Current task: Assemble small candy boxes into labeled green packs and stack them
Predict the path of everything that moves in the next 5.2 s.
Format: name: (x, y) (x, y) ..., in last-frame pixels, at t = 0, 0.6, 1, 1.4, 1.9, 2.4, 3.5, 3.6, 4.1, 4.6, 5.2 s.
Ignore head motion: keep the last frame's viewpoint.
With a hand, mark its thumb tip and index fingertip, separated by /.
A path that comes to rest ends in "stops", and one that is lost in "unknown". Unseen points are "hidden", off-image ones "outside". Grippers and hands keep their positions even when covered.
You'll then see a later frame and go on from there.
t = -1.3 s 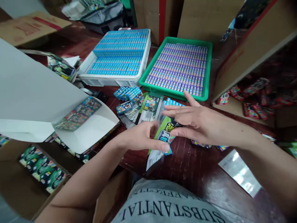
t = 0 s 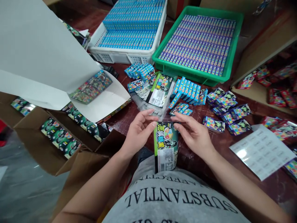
green labeled candy pack: (166, 145) (169, 151) (170, 155) (157, 157) (126, 143) (131, 150) (153, 135) (154, 135) (163, 135) (169, 137) (184, 152)
small blue candy box: (175, 128) (175, 128) (175, 128) (175, 128) (175, 128) hidden (179, 142) (180, 142) (191, 141) (193, 145) (203, 161)
small purple candy box: (214, 125) (214, 125) (214, 125) (210, 125) (196, 140) (196, 136) (190, 146) (191, 146) (202, 147) (203, 151) (218, 159)
left hand: (158, 123)/(157, 114) (164, 126)/(162, 126) (168, 134)/(167, 133) (158, 136)/(163, 134) (116, 122)/(108, 126) (119, 130)/(113, 133) (140, 119)/(135, 122) (142, 118)/(136, 122) (150, 118)/(146, 121) (156, 120)/(152, 121) (173, 162)/(181, 131)
right hand: (177, 127)/(173, 117) (173, 128)/(173, 126) (177, 133)/(174, 135) (212, 127)/(208, 118) (191, 144)/(200, 130) (166, 139)/(160, 127) (182, 153)/(178, 136) (184, 151)/(179, 135) (193, 151)/(193, 133) (194, 157)/(195, 141) (220, 172)/(215, 146)

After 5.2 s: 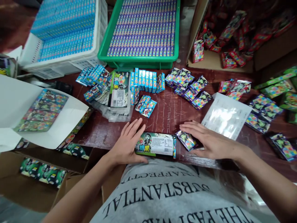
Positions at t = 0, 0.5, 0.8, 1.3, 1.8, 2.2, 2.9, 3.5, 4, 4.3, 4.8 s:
green labeled candy pack: (155, 145) (160, 137) (164, 132) (176, 122) (175, 121) (166, 128) (161, 129) (170, 121) (170, 128) (178, 132) (168, 132)
small purple candy box: (187, 140) (184, 135) (187, 129) hidden hidden hidden hidden hidden hidden hidden hidden
small red candy box: (237, 95) (237, 95) (237, 95) (239, 89) (256, 84) (193, 121) (186, 126) (185, 122) (187, 131) (201, 140) (191, 137)
small green candy box: hidden outside outside outside outside outside outside outside outside (220, 133) (203, 131)
left hand: (147, 159)/(147, 126) (152, 150)/(151, 125) (156, 141)/(158, 119) (166, 130)/(171, 110) (166, 126)/(172, 107) (154, 137)/(160, 116) (151, 138)/(153, 116) (162, 127)/(166, 108) (161, 133)/(166, 112) (165, 143)/(171, 115) (159, 145)/(161, 117)
right hand: (191, 151)/(180, 129) (183, 148)/(182, 124) (182, 140)/(183, 121) (240, 88)/(247, 73) (263, 89)/(266, 84) (196, 129)/(195, 108) (185, 137)/(186, 110) (259, 106)/(294, 80) (295, 129)/outside (230, 150)/(228, 116) (209, 150)/(212, 114)

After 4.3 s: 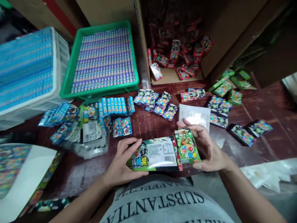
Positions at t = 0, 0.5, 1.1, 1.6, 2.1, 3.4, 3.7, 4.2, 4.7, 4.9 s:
green labeled candy pack: (153, 154) (146, 156) (147, 149) (143, 147) (154, 152) (160, 151) (162, 152) (161, 145) stops
white sticker sheet: (194, 119) (194, 119) (194, 119) (194, 119) (194, 119) (194, 119) (194, 119) (194, 121) (203, 128) (201, 127)
small red candy box: (178, 154) (168, 153) hidden hidden hidden hidden hidden hidden hidden hidden
small green candy box: (187, 146) (174, 147) (168, 140) (163, 136) hidden hidden hidden hidden hidden hidden
left hand: (144, 170)/(140, 141) (139, 174)/(132, 146) (140, 161)/(127, 146) (138, 158)/(123, 143) (141, 149)/(137, 136) (155, 128)/(155, 128) (160, 126)/(159, 128) (164, 124)/(165, 120) (195, 111)/(191, 113) (194, 111)/(193, 107)
right hand: (192, 165)/(186, 130) (179, 167)/(172, 133) (168, 137)/(165, 127) (158, 133)/(151, 124) (155, 128)/(150, 122) (168, 130)/(167, 129) (171, 126)/(172, 129) (195, 117)/(194, 102) (214, 115)/(213, 120) (213, 116)/(211, 116)

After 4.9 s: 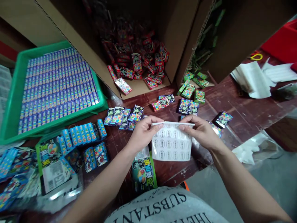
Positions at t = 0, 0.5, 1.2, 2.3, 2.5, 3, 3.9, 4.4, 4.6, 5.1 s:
green labeled candy pack: (143, 168) (143, 168) (143, 168) (143, 173) (137, 183) (132, 192) (125, 199) (121, 206) outside outside
white sticker sheet: (172, 142) (173, 141) (172, 139) (167, 150) stops
left hand: (164, 126)/(163, 121) (162, 124)/(159, 132) (162, 124)/(160, 126) (132, 150)/(135, 149) (130, 158)/(133, 154) (131, 168)/(129, 156) (121, 176)/(121, 164) (119, 182)/(120, 169) (99, 208)/(96, 187) outside
right hand: (181, 127)/(181, 126) (192, 126)/(189, 124) (189, 124)/(188, 130) (149, 144)/(147, 122) (131, 157)/(128, 132) (133, 161)/(115, 145) (131, 168)/(130, 140) (128, 172)/(122, 161) (116, 188)/(110, 180) outside

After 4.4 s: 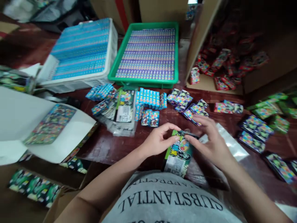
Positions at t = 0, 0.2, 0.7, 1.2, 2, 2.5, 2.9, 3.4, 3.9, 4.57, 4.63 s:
green labeled candy pack: (179, 154) (167, 157) (47, 137) (45, 129) (50, 125) stops
green labeled candy pack: (125, 106) (125, 106) (125, 106) (125, 106) (127, 118) (148, 134) (171, 146) (162, 144) (144, 142) (140, 144) (139, 145)
left hand: (179, 139)/(180, 132) (166, 145)/(165, 131) (70, 126)/(75, 129) (76, 123)/(79, 123) (113, 119)/(114, 105) (140, 139)/(147, 127) (168, 161)/(171, 137) (166, 136)/(162, 130) (138, 143)/(140, 140) (138, 144)/(140, 139) (141, 141)/(140, 137)
right hand: (189, 137)/(189, 127) (178, 142)/(173, 134) (117, 146)/(109, 128) (144, 122)/(141, 106) (137, 116)/(129, 99) (153, 128)/(156, 115) unknown

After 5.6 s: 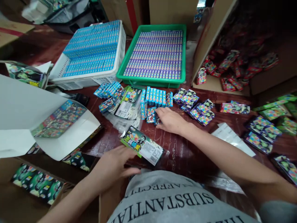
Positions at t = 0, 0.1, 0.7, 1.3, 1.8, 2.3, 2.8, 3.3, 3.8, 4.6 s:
green labeled candy pack: (142, 146) (143, 145) (157, 142) (157, 142) (157, 142) (158, 143) (148, 149) (155, 146) (163, 142) (184, 127)
small blue candy box: (158, 118) (159, 119) (164, 120) (176, 132) (180, 126) (175, 131) (175, 130) (176, 148) (180, 142) hidden
small purple candy box: (206, 118) (206, 118) (205, 117) (192, 133) (192, 130) (185, 132) (184, 133) (181, 149) (184, 144) hidden
right hand: (159, 125)/(156, 112) (162, 126)/(157, 112) (200, 113)/(207, 96) (193, 139)/(188, 120) (195, 136)/(185, 118) (182, 146)/(183, 115) (178, 141)/(176, 118) (178, 162)/(173, 135) (188, 153)/(182, 133) (225, 122)/(229, 106)

